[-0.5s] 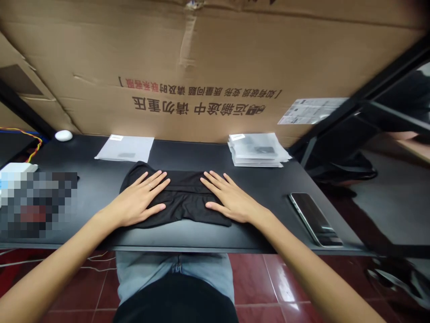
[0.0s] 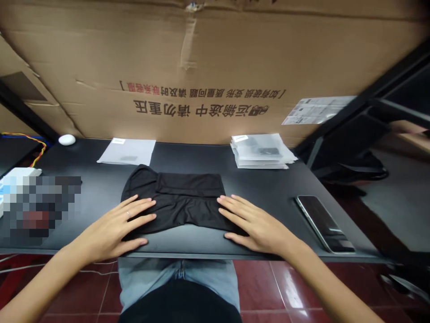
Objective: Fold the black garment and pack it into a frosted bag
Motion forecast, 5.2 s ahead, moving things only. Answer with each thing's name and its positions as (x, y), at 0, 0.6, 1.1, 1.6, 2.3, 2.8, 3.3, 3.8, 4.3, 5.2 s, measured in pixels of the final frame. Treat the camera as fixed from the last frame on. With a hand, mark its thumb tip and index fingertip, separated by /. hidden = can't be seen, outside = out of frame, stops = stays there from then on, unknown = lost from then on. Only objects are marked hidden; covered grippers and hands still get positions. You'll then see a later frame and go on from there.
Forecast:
black garment: (179, 201) (178, 190) (178, 184) (174, 185) (176, 180) (179, 182) (185, 182) (189, 189) (190, 192) (206, 193)
left hand: (143, 233)/(158, 214) (135, 186)/(133, 189) (140, 167)/(132, 162) (141, 182)/(127, 184) (175, 179)/(168, 173) (168, 183)/(158, 178) (178, 187)/(175, 181) (186, 205)/(186, 180) (191, 184)/(181, 174) (165, 165)/(166, 158)
right hand: (226, 228)/(217, 209) (225, 182)/(226, 185) (216, 175)/(219, 176) (170, 216)/(165, 185) (183, 185)/(177, 180) (196, 203)/(182, 192) (194, 206)/(177, 202) (212, 194)/(198, 193) (210, 205)/(198, 200) (215, 198)/(198, 189)

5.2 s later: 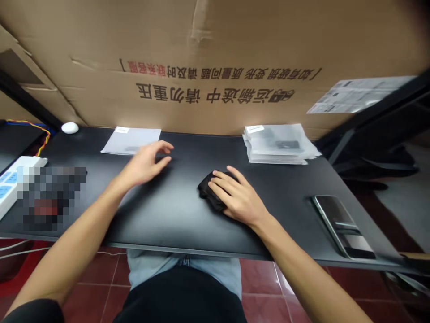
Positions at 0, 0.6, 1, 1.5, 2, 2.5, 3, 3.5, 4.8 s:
black garment: (214, 190) (212, 191) (215, 192) (206, 217) (203, 201) (210, 189) (211, 187) (208, 183) (209, 176)
frosted plastic bag: (132, 141) (146, 143) (184, 152) (201, 171) (203, 168) (208, 168) (207, 171) (210, 170) (212, 174)
left hand: (171, 159)/(172, 151) (136, 152)/(137, 152) (178, 160)/(181, 160) (190, 181)/(196, 180) (186, 179)/(191, 177) (189, 184)/(192, 184) (191, 184)/(192, 183) (191, 183)/(192, 183) (195, 178)/(192, 170)
right hand: (224, 195)/(206, 185) (224, 198)/(206, 178) (226, 195)/(207, 181) (209, 212)/(193, 210) (212, 198)/(193, 186) (222, 190)/(208, 170) (218, 195)/(208, 172) (212, 192)/(205, 175) (214, 185)/(213, 183)

